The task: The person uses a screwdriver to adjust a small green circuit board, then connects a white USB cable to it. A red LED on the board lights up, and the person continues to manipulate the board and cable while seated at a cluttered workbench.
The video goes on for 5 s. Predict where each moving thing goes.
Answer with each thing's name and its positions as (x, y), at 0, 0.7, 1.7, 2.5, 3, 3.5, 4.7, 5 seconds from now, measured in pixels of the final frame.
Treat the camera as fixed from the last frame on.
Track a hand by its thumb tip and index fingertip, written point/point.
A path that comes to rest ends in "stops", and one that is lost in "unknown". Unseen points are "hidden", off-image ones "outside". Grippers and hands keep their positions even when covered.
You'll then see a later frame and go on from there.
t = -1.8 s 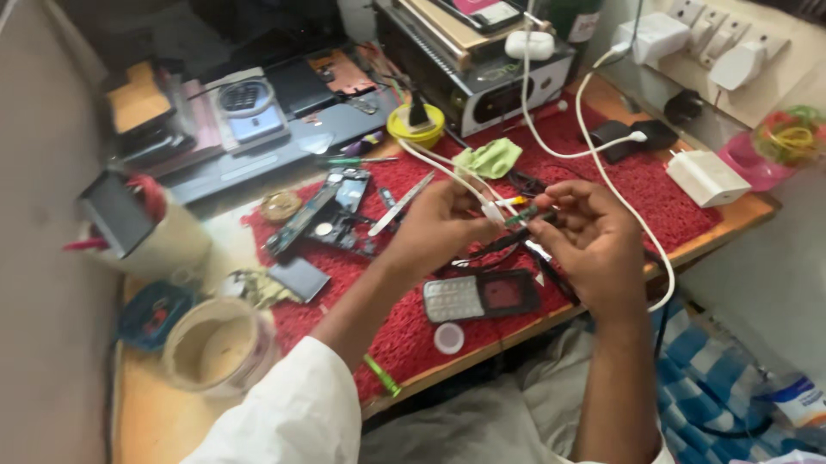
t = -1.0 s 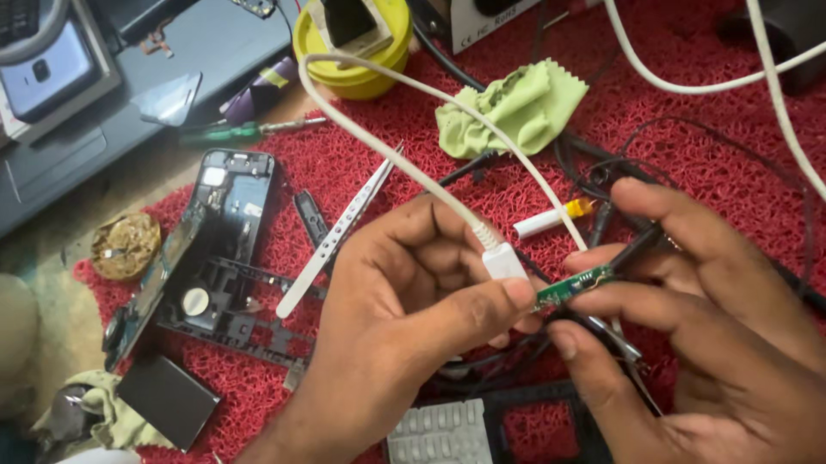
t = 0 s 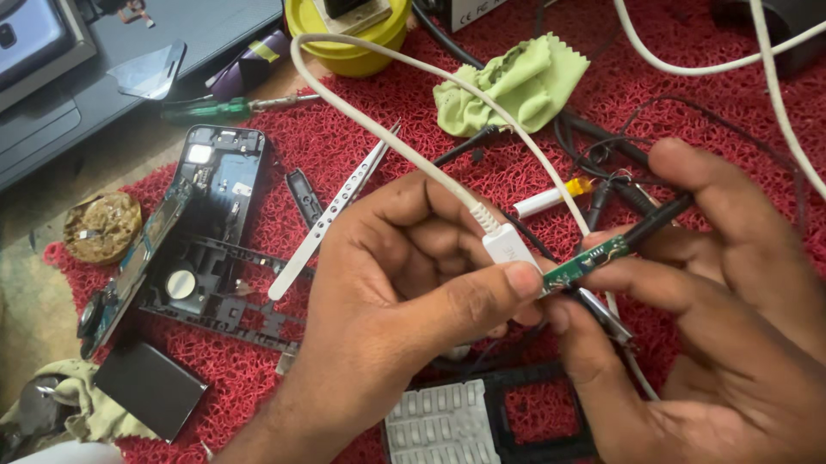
small green circuit board: (583, 264) (594, 260) (592, 249) (565, 275) (570, 270) (564, 273) (570, 265) (567, 265)
white USB cable: (507, 247) (516, 252) (516, 234) (493, 275) (495, 273) (491, 275) (499, 265) (497, 265)
left hand: (514, 269)/(501, 241) (530, 282)/(508, 234) (532, 264)/(534, 203) (546, 314)/(517, 220) (549, 307)/(527, 221) (542, 313)/(528, 222) (534, 297)/(522, 235) (532, 299)/(523, 242)
right hand: (566, 316)/(588, 263) (583, 297)/(585, 280) (583, 279)/(588, 279) (562, 285)/(569, 267) (563, 284)/(568, 269) (558, 286)/(566, 276) (594, 295)/(589, 289) (598, 299)/(591, 288)

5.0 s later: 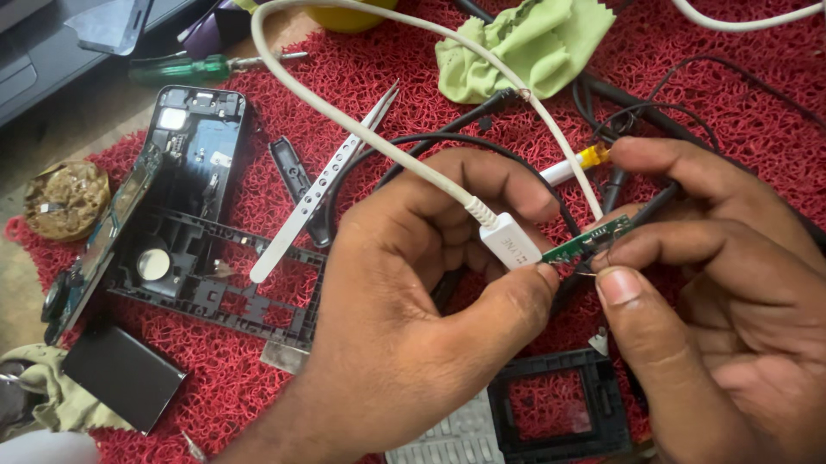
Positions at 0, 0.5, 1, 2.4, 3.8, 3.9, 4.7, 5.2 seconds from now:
small green circuit board: (586, 241) (579, 242) (577, 244) (593, 247) (596, 251) (596, 250) (598, 255) (610, 262)
white USB cable: (508, 241) (502, 242) (499, 244) (510, 248) (511, 250) (511, 250) (501, 263) (508, 266)
left hand: (548, 279)/(538, 214) (549, 281)/(539, 226) (540, 283)/(533, 220) (554, 288)/(540, 230) (551, 291)/(535, 231) (553, 292)/(536, 229) (546, 278)/(540, 258) (560, 272)/(550, 254)
right hand: (618, 278)/(610, 266) (606, 276)/(605, 257) (607, 277)/(603, 255) (581, 279)/(618, 251) (606, 277)/(606, 260) (611, 276)/(607, 262) (624, 280)/(629, 264) (615, 290)/(620, 266)

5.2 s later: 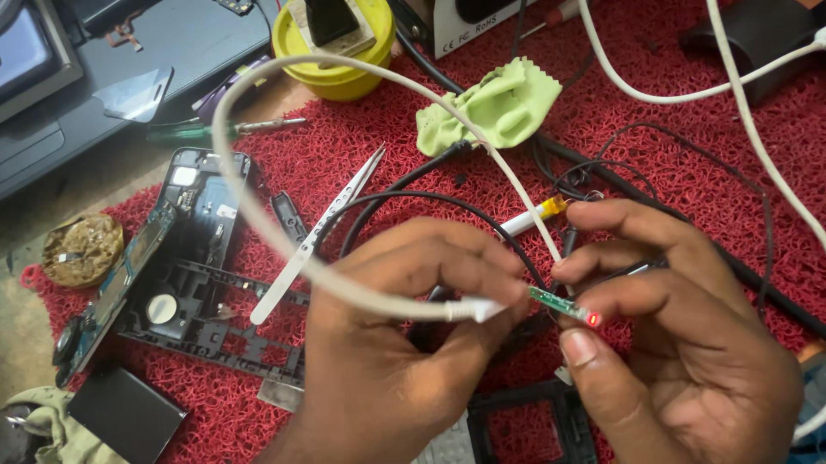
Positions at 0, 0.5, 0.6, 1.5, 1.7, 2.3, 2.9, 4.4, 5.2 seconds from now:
small green circuit board: (561, 305) (563, 279) (561, 279) (569, 299) (568, 295) (560, 298) (561, 302) (548, 294) (549, 296)
white USB cable: (478, 309) (493, 286) (492, 284) (483, 309) (484, 304) (478, 313) (480, 316) (482, 290) (482, 289)
left hand: (521, 314)/(510, 300) (522, 317)/(516, 281) (523, 312)/(515, 275) (522, 316)/(514, 297) (525, 309)/(513, 294) (512, 319)/(512, 303) (519, 316)/(516, 301) (518, 326)/(501, 247) (519, 318)/(498, 242)
right hand: (570, 329)/(572, 308) (590, 302)/(584, 281) (595, 301)/(590, 275) (562, 320)/(571, 285) (570, 314)/(572, 284) (591, 311)/(588, 292) (590, 318)/(584, 300) (602, 299)/(594, 283) (608, 297)/(600, 279)

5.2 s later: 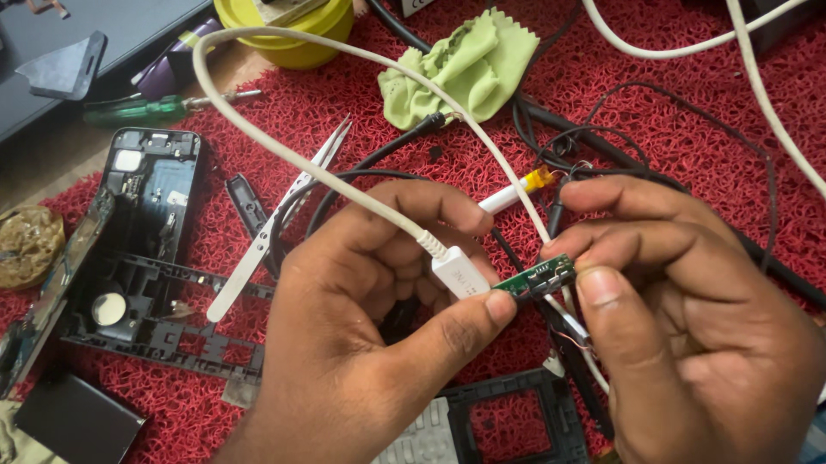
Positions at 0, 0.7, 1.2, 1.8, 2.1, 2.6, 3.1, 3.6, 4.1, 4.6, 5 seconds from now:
small green circuit board: (533, 277) (529, 278) (525, 284) (522, 285) (519, 284) (519, 287) (518, 283) (519, 283) (521, 288) (524, 285) (522, 279)
white USB cable: (460, 273) (455, 277) (449, 285) (445, 287) (442, 285) stops
left hand: (500, 303)/(476, 220) (496, 310)/(476, 279) (491, 315)/(488, 292) (486, 313)/(487, 300) (484, 313)/(485, 291) (484, 315)/(485, 293) (485, 314)/(485, 286) (485, 313)/(483, 286) (485, 315)/(483, 288) (486, 314)/(485, 282) (484, 314)/(482, 282)
right hand: (595, 275)/(586, 255) (578, 276)/(578, 255) (575, 276)/(575, 260) (568, 276)/(566, 259) (565, 276)/(569, 258) (569, 276)/(568, 255) (546, 320)/(575, 279) (514, 310)/(544, 289) (534, 316)/(553, 310) (547, 301)/(566, 294) (551, 299)/(572, 278)

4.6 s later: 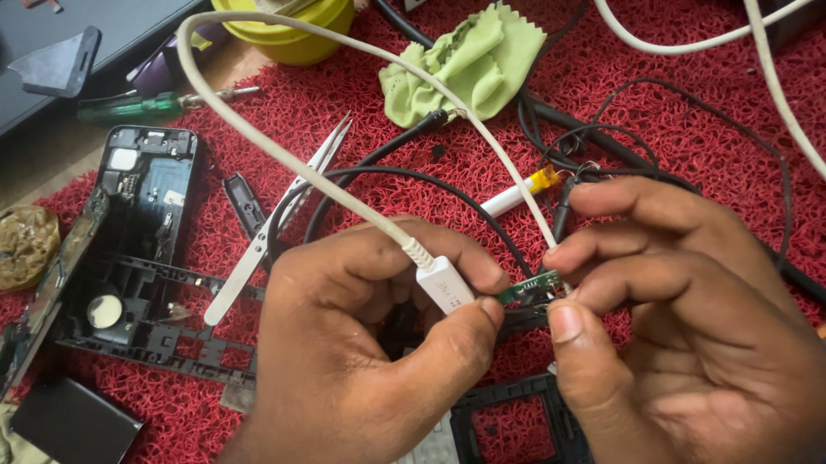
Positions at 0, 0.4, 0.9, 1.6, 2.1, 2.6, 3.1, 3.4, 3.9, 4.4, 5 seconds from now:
small green circuit board: (529, 287) (527, 281) (522, 280) (524, 290) (524, 296) (524, 294) (526, 289) (527, 291) (534, 318) (451, 310) (526, 186)
white USB cable: (444, 284) (440, 284) (438, 282) (440, 289) (443, 293) (442, 288) (443, 283) (448, 280) (447, 324) (373, 317) (441, 187)
left hand: (489, 318)/(488, 284) (487, 318)/(485, 284) (487, 313)/(482, 280) (489, 319)/(488, 292) (488, 326)/(484, 298) (493, 324)/(490, 281) (494, 321)/(490, 279) (490, 316)/(487, 281) (483, 323)/(501, 323) (397, 323)/(420, 318) (459, 200)/(484, 192)
right hand: (554, 305)/(574, 297) (557, 302)/(580, 281) (547, 297)/(581, 242) (556, 297)/(566, 277) (562, 291)/(567, 282) (548, 295)/(559, 259) (555, 294)/(560, 266) (554, 299)/(561, 273) (576, 314)/(576, 275) (747, 195)/(791, 106) outside

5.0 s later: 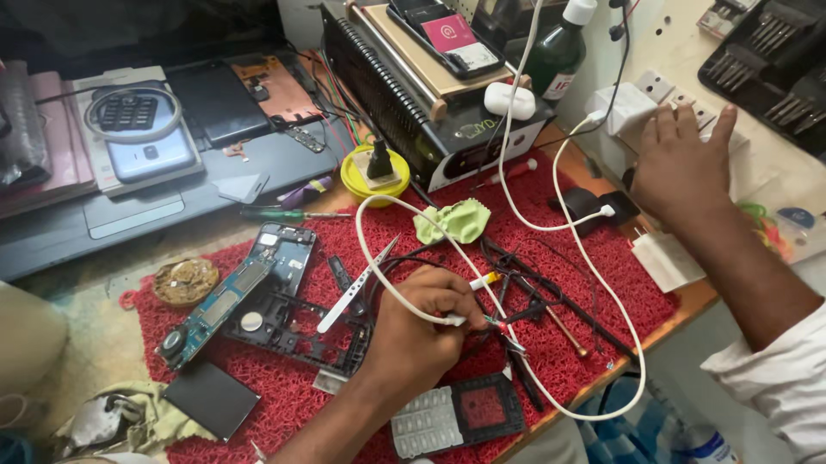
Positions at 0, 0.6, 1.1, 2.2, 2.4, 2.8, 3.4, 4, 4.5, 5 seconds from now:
small green circuit board: (492, 322) (488, 317) (492, 316) (494, 312) (492, 311) (492, 310) (491, 310) (489, 308) (484, 307) (501, 311)
left hand: (461, 327)/(475, 323) (454, 323)/(473, 320) (453, 317)/(474, 317) (455, 317)/(475, 315) (456, 317)/(476, 315) (454, 319)/(474, 315) (453, 319)/(472, 317) (453, 317)/(469, 314) (461, 315)/(465, 303) (480, 326)/(474, 310)
right hand: (646, 161)/(656, 115) (640, 163)/(665, 109) (640, 165)/(663, 110) (638, 169)/(669, 107) (638, 171)/(667, 108) (640, 168)/(667, 111) (644, 171)/(665, 114) (649, 167)/(663, 116) (627, 215)/(645, 195) (486, 326)/(498, 300)

